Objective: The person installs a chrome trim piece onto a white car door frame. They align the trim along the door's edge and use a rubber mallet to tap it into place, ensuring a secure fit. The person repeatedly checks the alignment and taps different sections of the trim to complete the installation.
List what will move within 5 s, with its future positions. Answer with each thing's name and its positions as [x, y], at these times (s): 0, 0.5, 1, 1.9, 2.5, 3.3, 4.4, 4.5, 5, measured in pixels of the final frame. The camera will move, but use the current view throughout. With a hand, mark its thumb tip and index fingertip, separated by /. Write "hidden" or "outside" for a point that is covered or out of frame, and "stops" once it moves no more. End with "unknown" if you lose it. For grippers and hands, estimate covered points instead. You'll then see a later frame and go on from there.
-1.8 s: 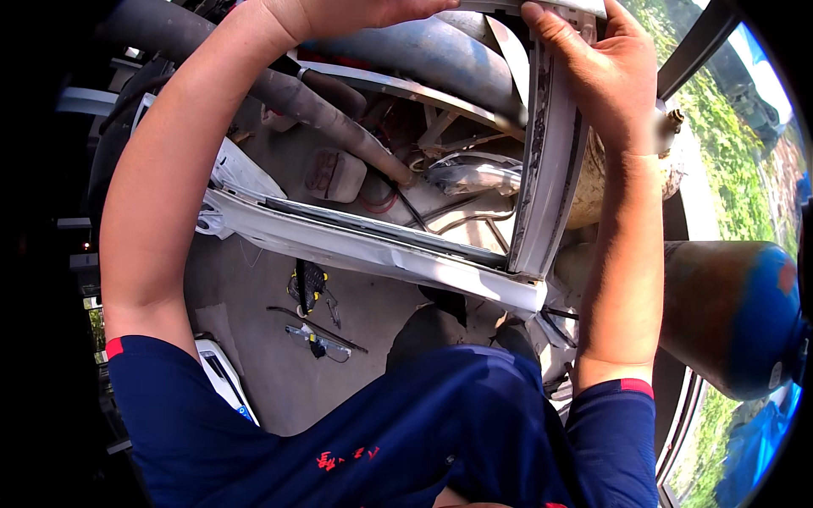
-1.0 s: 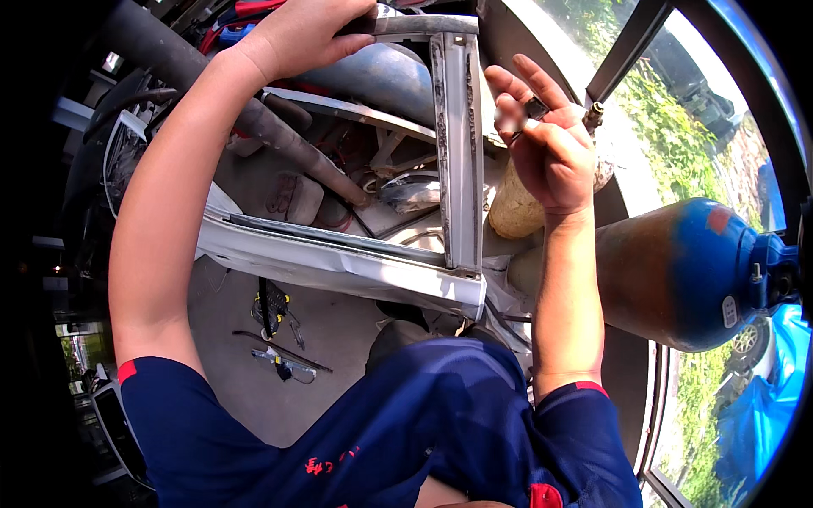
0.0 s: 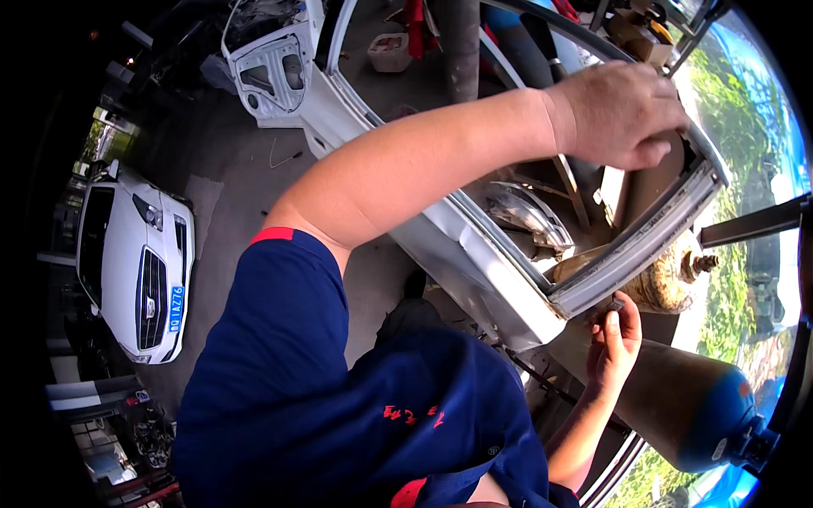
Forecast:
white car door with window frame: [451, 241] [418, 197] [418, 197] [369, 151] [388, 170] [389, 173] [401, 186] [407, 199] [426, 202]
small dark plastic clip: [612, 306] [439, 262] [395, 277] [371, 136] [396, 152] [405, 169] [409, 173] [413, 171] [292, 166]
left hand: [665, 144]/[676, 125] [341, 184]/[363, 173] [290, 312]/[293, 305] [306, 142]/[300, 125] [300, 126]/[308, 95] [469, 88]/[447, 42] [438, 62]/[443, 26] [397, 90]/[428, 73] [235, 281]/[237, 286]
right hand: [613, 313]/[617, 290] [443, 254]/[449, 243] [388, 267]/[391, 265] [373, 128]/[373, 127] [405, 136]/[405, 136] [415, 162]/[416, 161] [419, 160]/[421, 158] [422, 158]/[425, 155] [292, 162]/[297, 161]

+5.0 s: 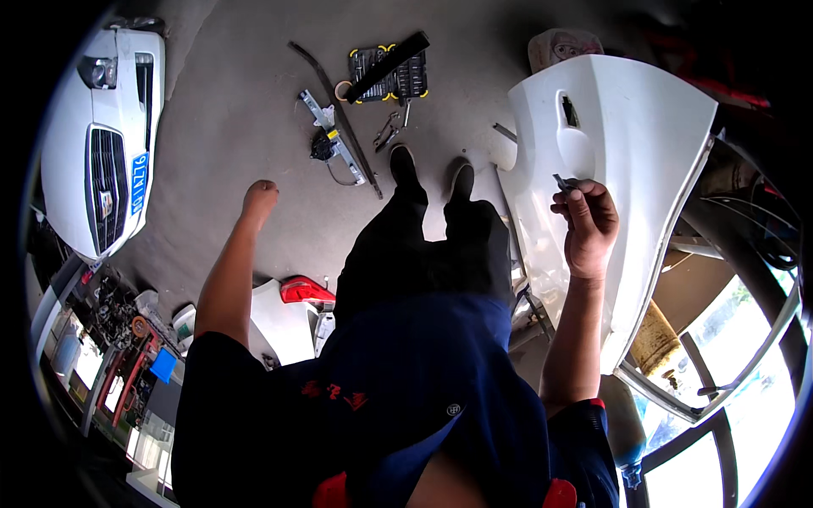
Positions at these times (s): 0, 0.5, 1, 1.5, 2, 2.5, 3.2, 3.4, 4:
white car door with window frame: [629, 210] [629, 210] [629, 210] [629, 210] [629, 210] [629, 210] [629, 210] [629, 210] [608, 272]
small dark plastic clip: [563, 185] [446, 108] [402, 94] hidden hidden hidden hidden hidden hidden
left hand: [275, 184]/[276, 188] [353, 296]/[359, 295] [441, 371]/[450, 374] [410, 349]/[419, 353] [307, 256]/[312, 257] [326, 237]/[329, 237] [657, 325]/[662, 322] [699, 396]/[706, 398] [710, 389]/[718, 387]
right hand: [577, 193]/[576, 188] [452, 107]/[453, 107] [401, 96]/[403, 96] [457, 148]/[458, 152] [508, 265]/[505, 263] [474, 323]/[470, 319] [583, 355]/[584, 347] [646, 377]/[652, 370] [711, 374]/[721, 355]

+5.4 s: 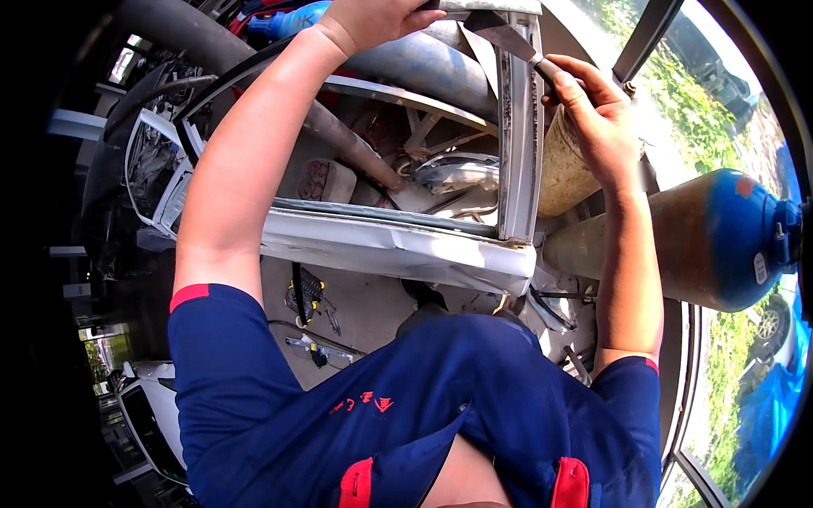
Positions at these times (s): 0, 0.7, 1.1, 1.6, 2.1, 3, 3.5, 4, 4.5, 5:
putty knife with dark handle: [533, 57] [485, 36] [480, 51] [476, 49] [455, 45] [437, 57] [437, 40] [432, 57] [439, 52] [415, 55]
left hand: [439, 15]/outside [454, 18]/[449, 4] [503, 24]/[493, 7] [478, 16]/[478, 7] [479, 11]/[476, 4] [481, 9]/outside stops
right hand: [557, 78]/[546, 60] [511, 48]/[507, 37] [496, 62]/[497, 56] [496, 64]/[493, 55] [478, 44]/[474, 42] [446, 42]/[445, 37] [455, 42]/[453, 38] [452, 59]/[448, 48] [465, 49]/[461, 41] [431, 49]/[430, 45]

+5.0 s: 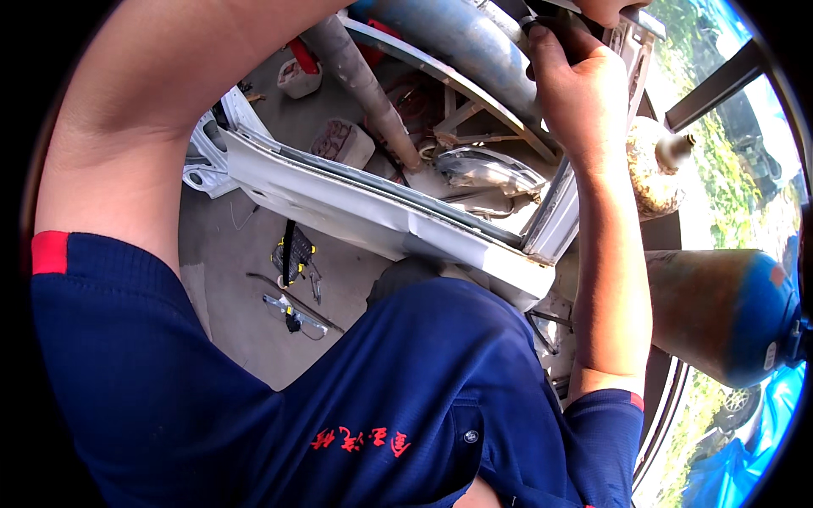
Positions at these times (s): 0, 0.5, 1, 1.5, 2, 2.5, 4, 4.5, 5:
white car door with window frame: [394, 210] [385, 213] [392, 214] [388, 201] [385, 196] [386, 206] [379, 207] stops
putty knife with dark handle: [528, 23] [539, 27] [547, 39] [556, 53] [526, 15] [482, 6] outside [435, 1] hidden
right hand: [534, 28]/[528, 24] [552, 42]/[548, 34] [441, 7]/[441, 7] [568, 66]/[561, 53] [534, 19]/[534, 19] [491, 10]/[499, 4] outside outside/[449, 6] outside

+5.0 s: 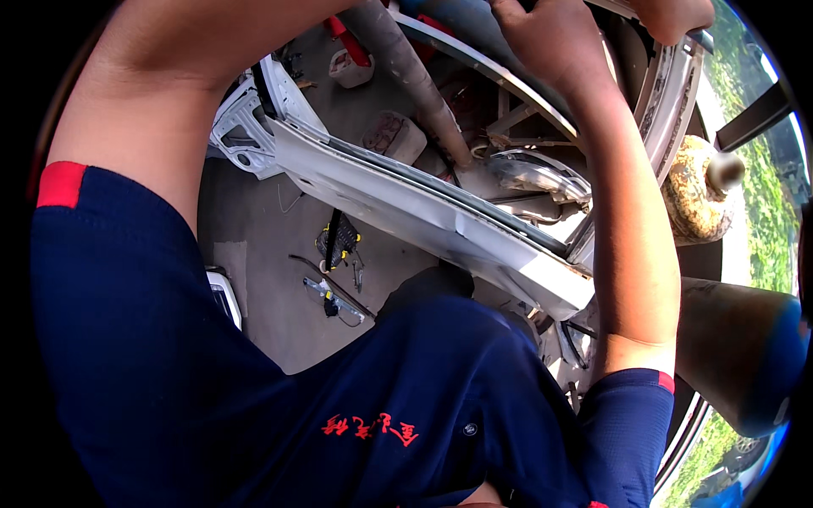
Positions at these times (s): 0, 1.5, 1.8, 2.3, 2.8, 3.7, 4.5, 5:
white car door with window frame: [426, 210] [421, 210] [427, 203] [409, 192] [392, 198] [377, 310] [336, 373] [364, 391]
putty knife with dark handle: hidden [464, 1] [495, 22] [489, 19] [494, 30] [350, 187] [321, 358] [329, 368]
left hand: [655, 28]/[653, 13] [651, 31]/[650, 21] [650, 19]/[659, 10] [503, 67]/[481, 34] [485, 7]/[510, 17] [316, 161]/[358, 161] [277, 298]/[198, 273] [240, 351]/[183, 320]
right hand: outside/[493, 1] [467, 10]/[469, 5] [499, 35]/[504, 26] [715, 56]/[732, 39] [698, 22]/[655, 7] [628, 323]/[612, 184] [464, 483]/[421, 461] outside

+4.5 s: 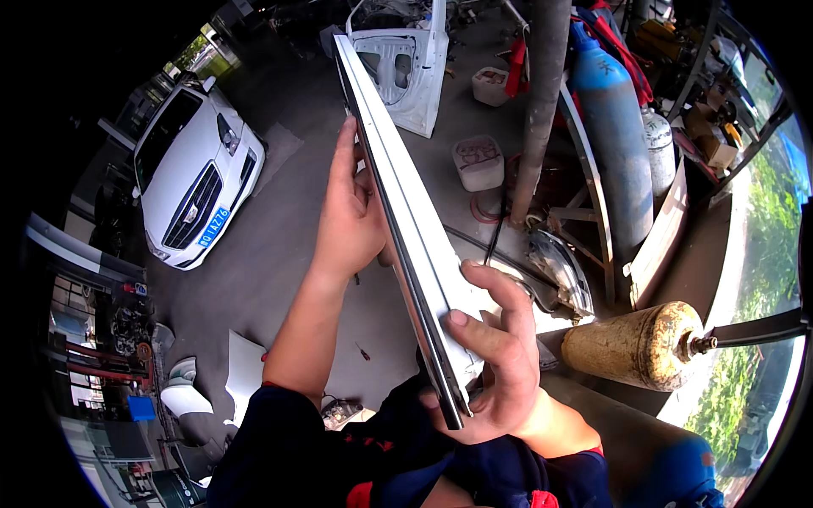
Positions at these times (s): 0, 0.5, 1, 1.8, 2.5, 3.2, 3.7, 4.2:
white car door with window frame: [419, 241] [423, 266] [385, 250] [419, 246] [416, 238] [418, 244] stops
left hand: [393, 181]/[353, 122] [346, 187]/[314, 136] [363, 196]/[316, 136] [426, 384]/[425, 342] [414, 371]/[417, 375] [403, 363]/[403, 371] [395, 362]/[402, 362] [401, 360]/[415, 355]
right hand: [435, 376]/[458, 310] [389, 433]/[382, 342] [422, 303]/[414, 261] [351, 224]/[350, 212] [355, 212]/[360, 207] [353, 209]/[354, 199] [365, 221]/[360, 222] [384, 320]/[356, 275]

